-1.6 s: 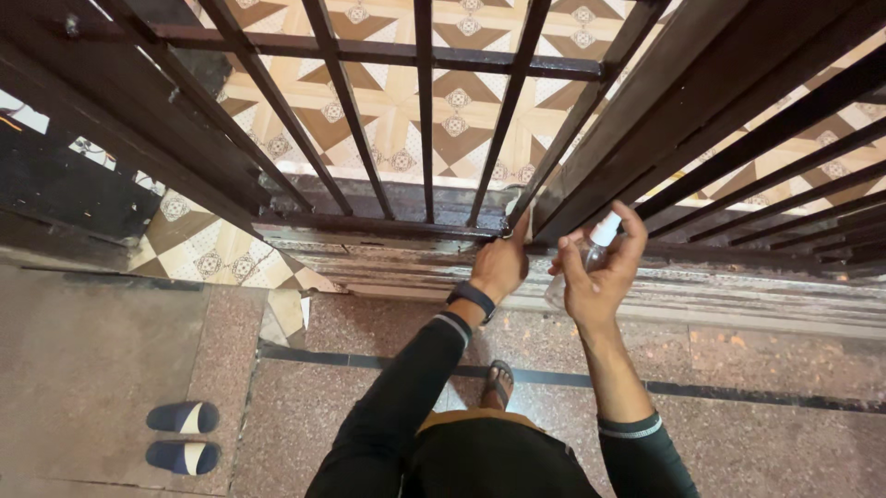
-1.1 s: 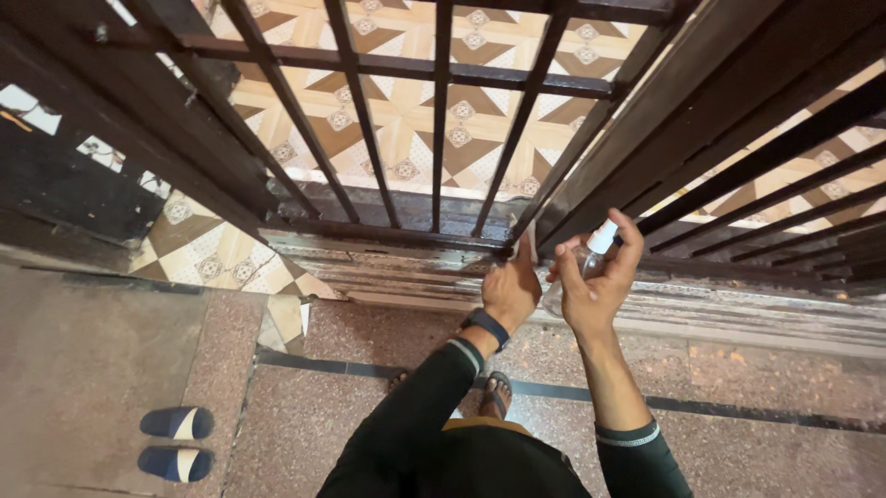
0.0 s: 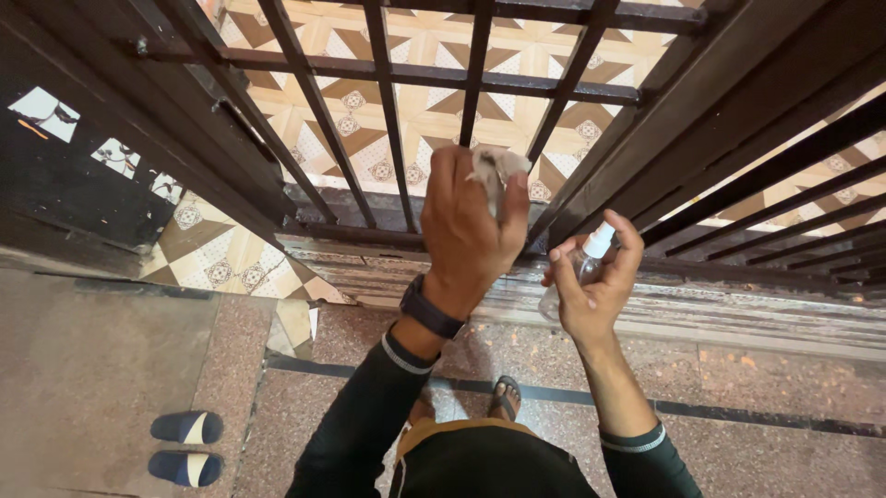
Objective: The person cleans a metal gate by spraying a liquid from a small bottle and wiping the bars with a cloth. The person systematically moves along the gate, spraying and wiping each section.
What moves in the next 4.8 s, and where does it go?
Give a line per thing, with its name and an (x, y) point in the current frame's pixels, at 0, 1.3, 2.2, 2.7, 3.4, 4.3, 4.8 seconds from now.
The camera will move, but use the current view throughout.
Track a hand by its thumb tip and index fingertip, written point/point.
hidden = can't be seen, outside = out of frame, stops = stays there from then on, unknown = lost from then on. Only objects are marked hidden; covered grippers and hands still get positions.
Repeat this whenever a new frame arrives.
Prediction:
small clear spray bottle with white nozzle: (577, 271) (575, 249) (556, 251) (595, 184) (625, 152) (635, 169) (660, 234)
small off-white cloth: (496, 169) (560, 140) (504, 231) (488, 238) stops
left hand: (520, 181)/(489, 174) (556, 134)/(543, 116) (501, 237)/(497, 216) (490, 242)/(489, 218) stops
right hand: (558, 252)/(608, 215) (557, 230)/(614, 194) (528, 233)/(585, 197) (549, 153)/(619, 107) (604, 138)/(778, 54) (647, 157)/(774, 64) (637, 239)/(795, 257)

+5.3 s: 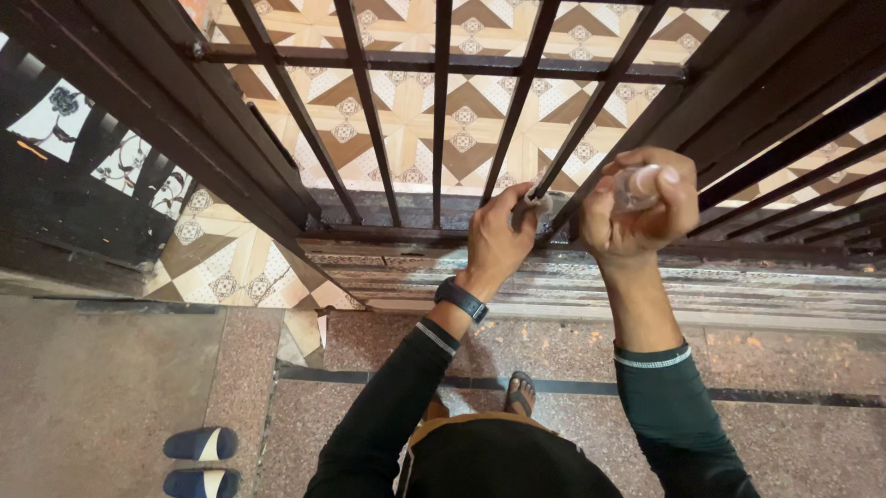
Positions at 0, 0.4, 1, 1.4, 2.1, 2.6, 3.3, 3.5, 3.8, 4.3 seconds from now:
small clear spray bottle with white nozzle: (635, 190) (627, 184) (612, 165) (623, 162) (615, 205) (611, 197) (610, 185) stops
small off-white cloth: (537, 206) (540, 205) (540, 205) (547, 202) (568, 170) (531, 225) (598, 118) (572, 150) (542, 204) (543, 205)
left hand: (535, 209)/(531, 184) (541, 208)/(532, 184) (545, 207)/(532, 188) (546, 203)/(536, 181) (560, 171)/(557, 147) (529, 222)/(527, 206) (598, 123)/(590, 93) (576, 149)/(567, 129) (537, 205)/(534, 181) (537, 209)/(535, 188)
right hand: (614, 172)/(670, 174) (614, 163)/(649, 135) (596, 142)/(624, 113) (586, 138)/(646, 114) (593, 183)/(661, 156) (590, 173)/(676, 131) (591, 153)/(623, 134) (591, 160)/(621, 131) (593, 161)/(623, 126) (594, 165)/(628, 127)

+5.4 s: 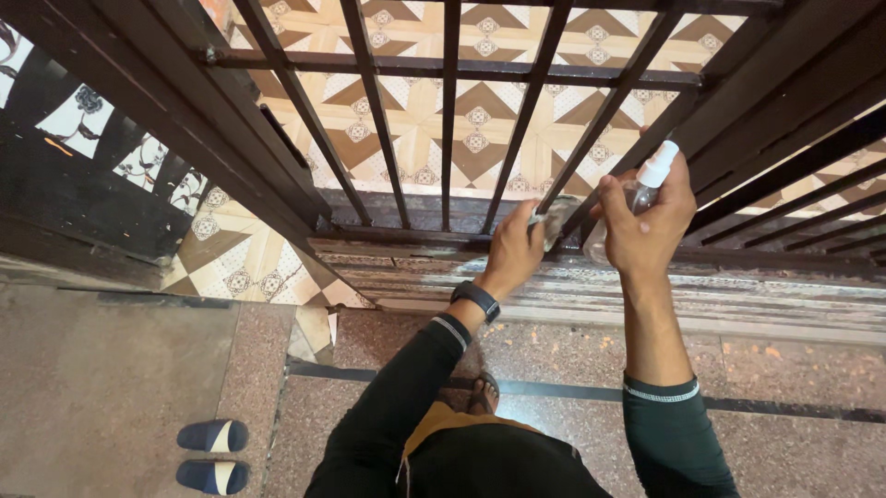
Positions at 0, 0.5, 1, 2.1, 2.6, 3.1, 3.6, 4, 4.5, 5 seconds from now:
small clear spray bottle with white nozzle: (633, 199) (630, 220) (626, 221) (621, 231) (625, 229) (618, 226) (611, 227) (613, 231) (620, 223) (605, 227)
small off-white cloth: (552, 217) (534, 230) (648, 71) (640, 61) (690, 8) (682, 33) (649, 57) (640, 59) (638, 87) (611, 115)
left hand: (539, 220)/(540, 200) (530, 228)/(528, 203) (641, 56)/(629, 30) (624, 97)/(618, 32) (689, 37)/outside (634, 83)/(662, 14) (639, 79)/(654, 33) (637, 83)/(640, 24) (608, 126)/(610, 59) (607, 118)/(616, 80)
right hand: (609, 176)/(639, 140) (605, 196)/(644, 158) (603, 196)/(644, 160) (602, 206)/(638, 168) (605, 208)/(635, 170) (595, 202)/(634, 170) (595, 208)/(631, 176) stops

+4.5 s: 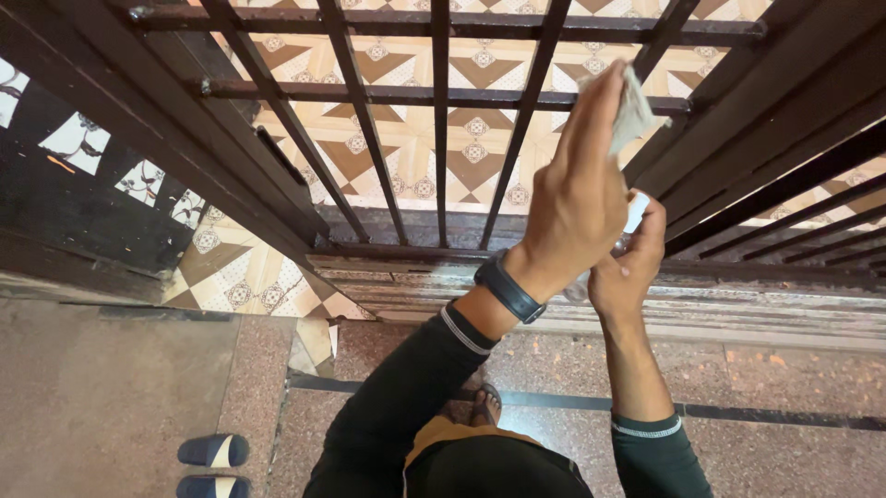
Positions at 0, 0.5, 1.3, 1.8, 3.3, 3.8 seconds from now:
small clear spray bottle with white nozzle: (617, 241) (603, 244) (630, 256) (615, 259) (619, 257) (607, 260)
small off-white cloth: (631, 111) (606, 136) (552, 218) (526, 245) (555, 211) (519, 249)
left hand: (603, 148)/(603, 84) (601, 140)/(610, 101) (558, 213)/(554, 200) (531, 248)/(533, 234) (561, 208)/(552, 205) (524, 257)/(524, 228)
right hand: (586, 223)/(626, 194) (588, 224)/(624, 195) (609, 232)/(637, 203) (597, 236)/(615, 213) (604, 227)/(629, 207) (591, 232)/(614, 213)

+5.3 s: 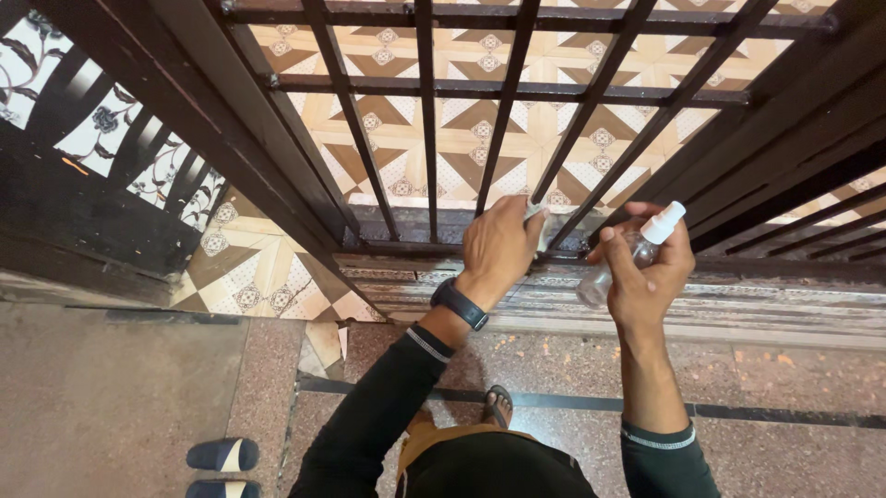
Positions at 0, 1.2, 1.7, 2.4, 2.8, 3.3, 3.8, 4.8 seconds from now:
small clear spray bottle with white nozzle: (630, 255) (625, 268) (630, 275) (625, 271) (640, 268) (653, 272) (632, 264) (640, 262)
small off-white cloth: (534, 212) (555, 183) (529, 228) (590, 131) (529, 212) (532, 238) (552, 242) (545, 245)
left hand: (544, 213)/(526, 210) (563, 185)/(554, 183) (535, 229)/(527, 220) (588, 133)/(585, 113) (534, 224)/(531, 208) (537, 267)/(534, 230) (555, 253)/(558, 227) (550, 265)/(555, 227)
right hand: (610, 228)/(630, 207) (601, 242)/(623, 223) (608, 250)/(629, 231) (603, 246)/(625, 229) (619, 243)/(642, 224) (631, 244)/(653, 226) (614, 240)/(633, 221) (621, 238)/(639, 220)

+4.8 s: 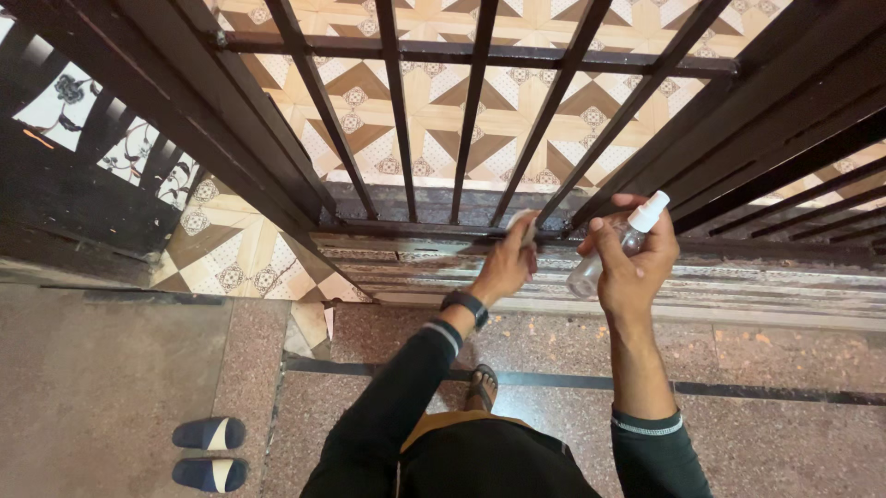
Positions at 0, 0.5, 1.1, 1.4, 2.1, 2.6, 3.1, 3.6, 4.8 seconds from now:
small clear spray bottle with white nozzle: (617, 243) (615, 241) (621, 237) (628, 233) (604, 228) (602, 230) (613, 244) (591, 240) (573, 243)
small off-white cloth: (526, 225) (485, 245) (488, 240) (534, 243) (490, 242) (442, 238) (484, 241) (472, 218) (452, 244)
left hand: (531, 246)/(536, 207) (490, 255)/(485, 243) (492, 234)/(488, 227) (535, 239)/(540, 235) (488, 243)/(487, 231) (439, 235)/(440, 224) (491, 246)/(484, 235) (488, 243)/(482, 198) (457, 264)/(439, 225)
right hand: (599, 219)/(618, 199) (595, 216)/(615, 196) (604, 211)/(623, 191) (612, 207)/(632, 188) (584, 202)/(602, 183) (585, 206)/(605, 186) (594, 217)/(614, 198) (572, 215)/(592, 196) (552, 219)/(568, 200)

